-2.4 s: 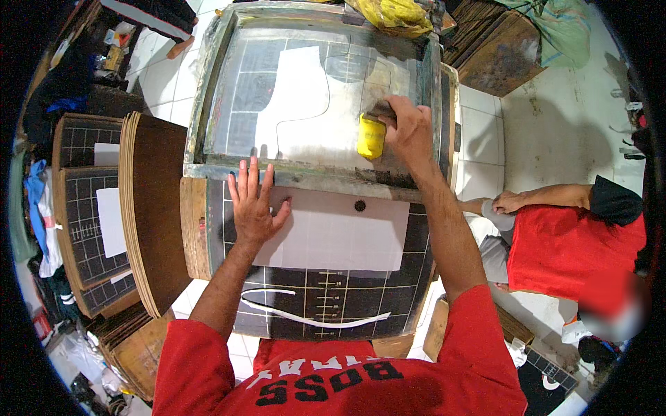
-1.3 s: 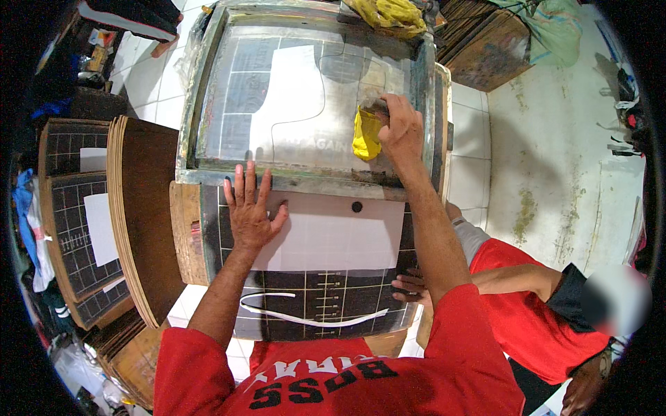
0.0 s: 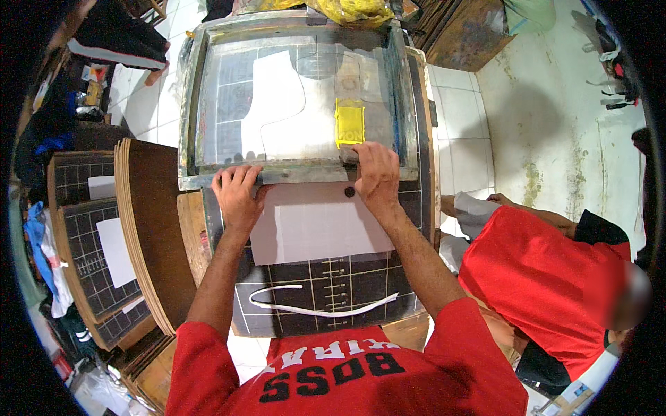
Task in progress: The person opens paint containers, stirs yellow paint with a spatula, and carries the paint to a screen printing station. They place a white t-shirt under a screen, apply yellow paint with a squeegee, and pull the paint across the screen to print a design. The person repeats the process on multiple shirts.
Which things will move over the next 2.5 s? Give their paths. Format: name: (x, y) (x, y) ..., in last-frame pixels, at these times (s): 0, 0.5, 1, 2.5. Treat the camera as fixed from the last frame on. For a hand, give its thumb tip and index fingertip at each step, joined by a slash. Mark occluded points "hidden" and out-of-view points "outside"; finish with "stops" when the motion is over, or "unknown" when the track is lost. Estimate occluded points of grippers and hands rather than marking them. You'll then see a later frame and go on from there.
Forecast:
screen printing frame: (299, 99) (310, 92) hidden outside
small squeegee: (352, 155) (373, 143) hidden hidden
transparent film sheet with black dot: (328, 213) (328, 213) (328, 213) (174, 230)
left hand: (267, 187)/(258, 166) (255, 174)/(237, 142) (326, 216)/(312, 182) (177, 276)/(173, 269)
right hand: (365, 166)/(359, 149) (348, 141)/(380, 130) (468, 20)/(483, 20) (403, 270)/(392, 265)

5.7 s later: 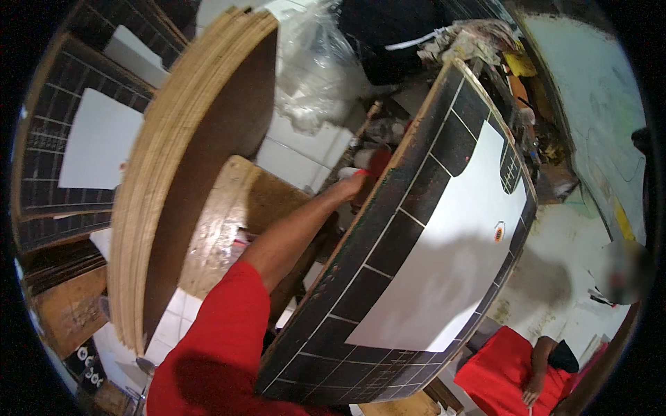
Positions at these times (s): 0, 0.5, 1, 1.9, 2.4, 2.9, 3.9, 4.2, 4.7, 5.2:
screen printing frame: hidden (598, 116) (618, 193) (623, 103) (628, 181) (500, 208) (474, 193) stops
small squeegee: hidden hidden hidden hidden hidden (486, 285) (501, 252) (505, 233) stops
black grid board with white shirt panel: (427, 250) (427, 250) (424, 271) (417, 275) (422, 270) (420, 292) stops
left hand: (365, 190)/(370, 184) (136, 175)/(144, 179) (277, 339)/(248, 319) (261, 350)/(232, 328) (278, 335)/(247, 306) (405, 221)/(399, 238) (400, 263)/(429, 244) (401, 265)/(427, 245) stops

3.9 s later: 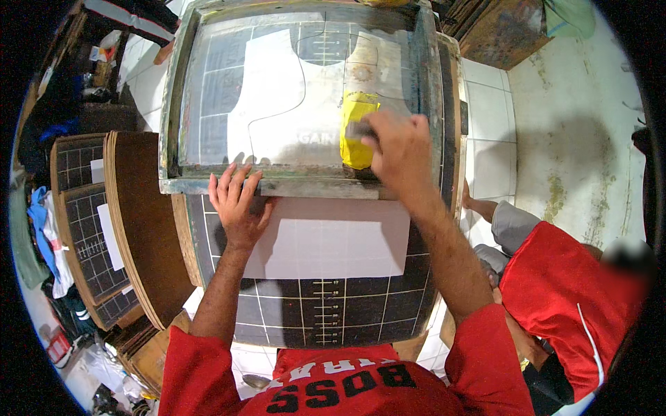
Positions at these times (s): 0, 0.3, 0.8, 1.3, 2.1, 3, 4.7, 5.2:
small squeegee: (361, 130) (361, 105) (362, 108) (364, 108) (361, 141) (365, 149) hidden hidden
left hand: (267, 197)/(259, 172) (269, 199)/(261, 173) (270, 198)/(262, 173) (274, 198)/(262, 173) (278, 195)/(259, 172) (279, 194)/(261, 172) (317, 198)/(305, 168) (307, 194)/(294, 165)
right hand: (375, 139)/(368, 124) (382, 116)/(369, 97) (379, 119)/(369, 102) (384, 120)/(373, 102) (381, 154)/(368, 132) (386, 169)/(373, 143) unknown

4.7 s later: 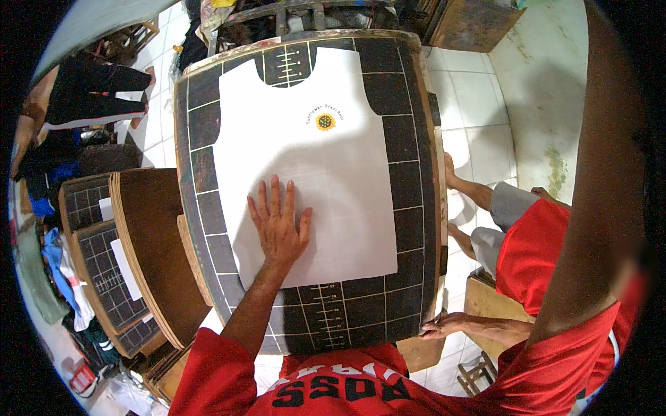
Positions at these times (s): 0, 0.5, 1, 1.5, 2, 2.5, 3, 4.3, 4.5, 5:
screen printing frame: hidden hidden outside outside outside outside outside (150, 11) (149, 22) (146, 19)
black grid board with white shirt panel: hidden hidden (141, 254) (142, 254) (104, 279) (229, 237) (240, 222) (317, 210) (315, 212) (319, 202)
left hand: (305, 210)/(289, 184) (294, 208)/(278, 183) (139, 280)/(147, 277) (142, 279)/(137, 272) (105, 326)/(100, 325) (290, 353)/(288, 354) (209, 340)/(224, 339) (234, 313)/(214, 305) (233, 313)/(211, 304) (237, 305)/(215, 298)

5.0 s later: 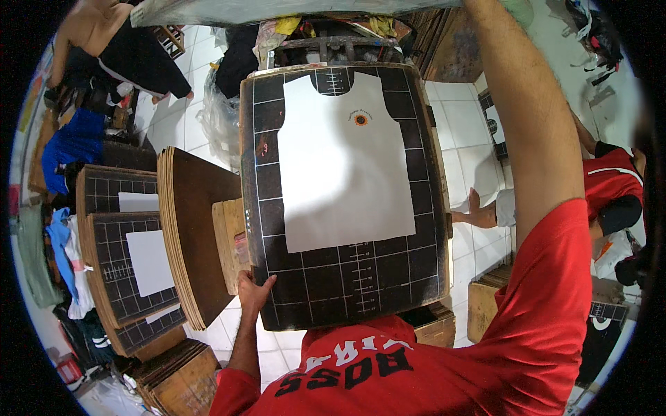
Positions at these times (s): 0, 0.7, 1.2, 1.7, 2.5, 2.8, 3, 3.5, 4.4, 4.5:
screen printing frame: (297, 10) outside outside outside (320, 108) (315, 110) stops
small squeegee: hidden hidden hidden hidden (366, 147) (363, 118) (360, 103) (364, 115) (368, 130) (369, 135)
left hand: (274, 277)/(249, 273) (332, 113)/(309, 87) (362, 90)/(339, 72) (341, 77)/(318, 60) (285, 169)/(301, 183) (314, 189)/(292, 161) (311, 191)/(291, 163) (309, 192)/(293, 164) (302, 184)/(293, 167) (303, 183)/(294, 167)
right hand: outside outside outside outside (363, 155)/(368, 144) (376, 120)/(369, 112) (371, 107)/(364, 98) (376, 120)/(369, 110) (378, 134)/(372, 123) (379, 138)/(373, 127)

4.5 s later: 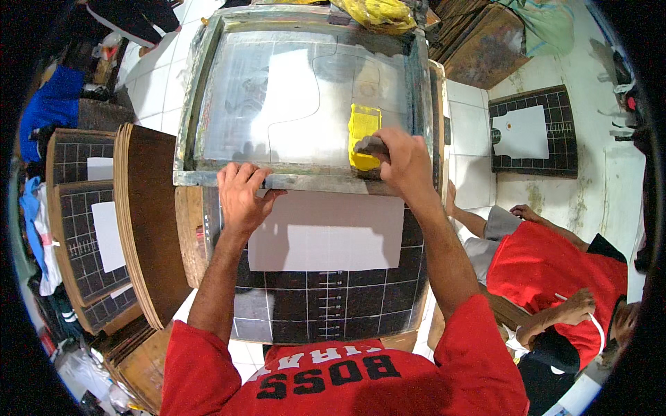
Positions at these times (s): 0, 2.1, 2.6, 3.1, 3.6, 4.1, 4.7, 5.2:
screen printing frame: (304, 99) hidden hidden outside outside outside outside (430, 1)
small squeegee: (370, 147) hidden hidden hidden (552, 17) (553, 34) (559, 42) (560, 48)
black grid board with white shirt panel: (321, 208) (321, 208) (322, 181) (310, 186) (157, 147) (86, 129) (86, 144) (93, 133)
left hand: (278, 191)/(269, 172) (281, 208)/(270, 180) (203, 243)/(192, 243) (197, 240)/(206, 251) (100, 242)/(116, 240) (61, 204)/(74, 200) (71, 214)/(84, 207) (77, 207)/(87, 201)

